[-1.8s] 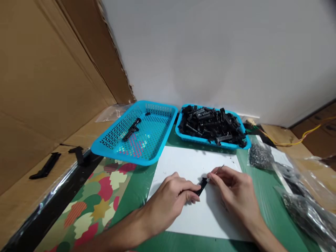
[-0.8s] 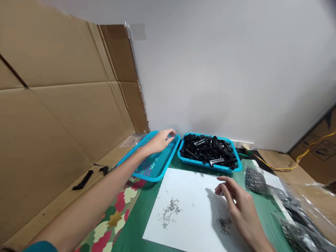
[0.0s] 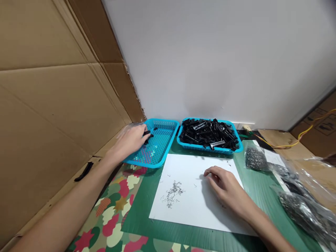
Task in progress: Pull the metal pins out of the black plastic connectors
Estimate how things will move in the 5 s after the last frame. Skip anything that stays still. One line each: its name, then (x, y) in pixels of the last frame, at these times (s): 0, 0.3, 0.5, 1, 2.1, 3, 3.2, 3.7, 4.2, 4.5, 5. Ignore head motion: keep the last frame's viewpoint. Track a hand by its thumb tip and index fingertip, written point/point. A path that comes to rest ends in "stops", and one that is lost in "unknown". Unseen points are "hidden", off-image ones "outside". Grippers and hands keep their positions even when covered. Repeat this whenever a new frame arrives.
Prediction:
black plastic connector: (148, 134) (166, 145) (185, 164) (192, 181) (193, 180) (198, 170) (199, 174) (199, 175) (202, 175) (200, 179) (200, 181)
thin metal rod tool: (202, 175) (194, 179) (198, 179) hidden hidden (205, 198) (203, 202) (202, 199) (207, 186) (206, 183) hidden
left hand: (150, 135)/(147, 134) (169, 138)/(170, 134) (188, 163)/(182, 159) (197, 174)/(198, 178) (197, 179)/(197, 184) (192, 180)/(196, 164) (191, 184)/(198, 166) (190, 185)/(199, 170) (193, 174)/(196, 181) (195, 182)/(197, 179) (196, 187)/(197, 183)
right hand: (209, 176)/(204, 178) (197, 184)/(192, 185) (198, 182)/(198, 188) (205, 175)/(208, 177) (202, 180)/(198, 182) (205, 185)/(200, 188) (204, 186)/(200, 191) (205, 187)/(197, 189) (213, 176)/(201, 179) (208, 178)/(202, 180) (206, 175)/(202, 174)

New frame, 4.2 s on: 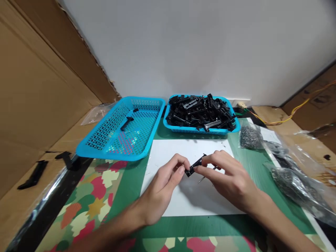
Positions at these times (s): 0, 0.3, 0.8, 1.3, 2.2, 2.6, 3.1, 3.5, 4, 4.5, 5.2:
black plastic connector: (196, 165) (193, 168) (192, 170) (187, 174) (177, 152) (184, 151) (191, 161) (189, 159) (194, 172) stops
thin metal rod tool: (203, 178) (199, 173) hidden hidden hidden (214, 167) (203, 173) (201, 185) (206, 162) (204, 165) (202, 169)
left hand: (184, 166)/(189, 172) (187, 173)/(190, 169) (188, 177)/(189, 173) (191, 178)/(193, 174) (179, 162)/(178, 160) (182, 167)/(186, 166) (193, 178)/(201, 179) (191, 174)/(199, 179) (186, 180)/(190, 185) (188, 173)/(192, 179) (189, 177)/(191, 185)
right hand: (209, 166)/(195, 171) (201, 166)/(194, 170) (200, 164)/(195, 164) (192, 165)/(196, 165) (220, 147)/(218, 153) (217, 174)/(216, 173) (200, 173)/(197, 177) (200, 174)/(190, 172) (202, 161)/(199, 167) (200, 165)/(197, 169) (203, 169)/(200, 173)

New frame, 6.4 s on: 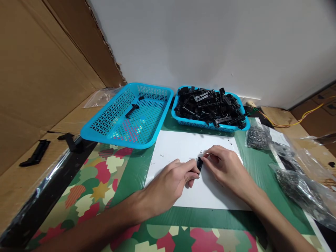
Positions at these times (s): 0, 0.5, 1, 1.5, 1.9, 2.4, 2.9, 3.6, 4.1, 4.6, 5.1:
black plastic connector: (199, 165) (199, 165) (198, 166) (198, 165) (197, 164) (190, 150) (177, 139) (178, 138) (184, 144) (186, 140) (187, 125)
thin metal rod tool: (205, 154) (207, 157) (210, 154) (210, 152) (213, 150) (199, 157) (185, 164) (193, 156) (195, 156) (210, 174) hidden
left hand: (191, 172)/(195, 181) (193, 170)/(194, 180) (193, 170)/(193, 180) (192, 168)/(193, 178) (192, 166)/(192, 176) (183, 144)/(183, 152) (171, 140)/(175, 144) (184, 151)/(183, 156) (188, 155)/(187, 164) (187, 153)/(192, 155) (185, 124)/(182, 122)
right hand: (204, 157)/(204, 163) (206, 158)/(208, 165) (211, 155)/(204, 158) (209, 150)/(207, 155) (205, 152)/(204, 157) (208, 151)/(202, 157) (184, 166)/(179, 166) (188, 159)/(188, 164) (193, 158)/(190, 159) (205, 155)/(200, 159) (197, 175)/(184, 165)

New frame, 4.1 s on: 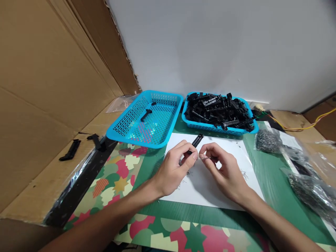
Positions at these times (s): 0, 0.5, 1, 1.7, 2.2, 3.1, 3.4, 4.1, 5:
black plastic connector: (195, 143) (196, 140) (198, 125) (181, 119) (183, 119) (184, 105) (185, 98) hidden hidden
black plastic connector: (146, 115) (146, 115) (146, 115) (146, 115) (146, 115) (146, 115) (146, 115) hidden (154, 105)
thin metal rod tool: (205, 154) (219, 171) hidden hidden hidden hidden (206, 182) (216, 175) (261, 146)
left hand: (198, 152)/(197, 162) (197, 151)/(202, 153) (196, 125)/(193, 123) (179, 120)/(176, 119) (178, 121)/(176, 120) (184, 102)/(184, 103) (190, 95)/(187, 92) (174, 90)/(176, 91) (159, 98)/(157, 98)
right hand: (203, 156)/(200, 157) (214, 154)/(210, 157) (207, 171)/(195, 162) (203, 181)/(187, 165) (206, 177)/(191, 157) (207, 170)/(194, 161) (204, 166)/(199, 170) (211, 159)/(205, 161) (234, 138)/(225, 145)

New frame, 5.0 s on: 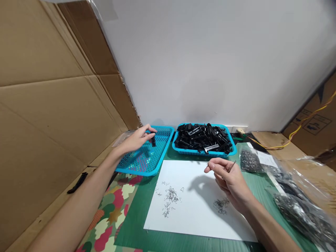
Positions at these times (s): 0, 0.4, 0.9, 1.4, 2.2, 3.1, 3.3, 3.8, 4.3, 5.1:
black plastic connector: (153, 139) (190, 168) (196, 166) (200, 173) (200, 174) (201, 177) (201, 176) (204, 177) (201, 184) (195, 185)
thin metal rod tool: (232, 167) (229, 173) (231, 194) (229, 207) (221, 213) (221, 210) (220, 204) (222, 200) (210, 185) (207, 174)
left hand: (156, 133)/(156, 133) (195, 173)/(195, 168) (192, 178)/(197, 173) (191, 185)/(194, 183) (186, 183)/(193, 183) (186, 184)/(192, 184) (191, 183)/(192, 182) (198, 187)/(198, 181) (197, 188)/(197, 187) (198, 188)/(198, 189)
right hand: (208, 162)/(207, 168) (206, 169)/(206, 176) (206, 182)/(205, 184) (205, 188)/(203, 189) (207, 188)/(201, 191) (205, 188)/(199, 188) (203, 187)/(199, 187) (214, 182)/(203, 185) (210, 184)/(203, 184) (200, 179)/(201, 186)

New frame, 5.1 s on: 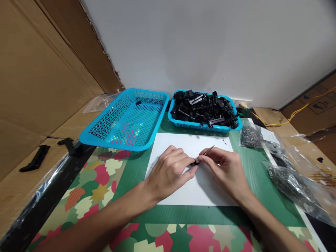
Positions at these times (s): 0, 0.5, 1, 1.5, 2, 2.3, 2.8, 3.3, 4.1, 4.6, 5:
black plastic connector: (195, 162) (194, 164) (188, 138) (197, 144) (199, 146) (200, 149) (203, 153) (205, 153) (202, 158) (199, 151) (202, 162)
thin metal rod tool: (208, 150) (204, 154) hidden hidden hidden (222, 160) hidden hidden (225, 182) (232, 158) (219, 158)
left hand: (196, 165)/(195, 165) (196, 166)/(196, 166) (188, 150)/(187, 149) (196, 160)/(201, 161) (197, 160)/(203, 162) (202, 164)/(205, 166) (209, 163)/(207, 170) (211, 170)/(203, 170) (210, 180)/(207, 179) (199, 163)/(206, 154) (201, 171)/(208, 164)
right hand: (200, 156)/(201, 163) (198, 159)/(196, 166) (229, 161)/(230, 163) (230, 166)/(233, 169) (226, 158)/(226, 163) (212, 162)/(214, 167) (211, 166)/(206, 168) (212, 174)/(199, 165) (209, 177)/(202, 178) (219, 153)/(219, 156) (212, 159)/(214, 161)

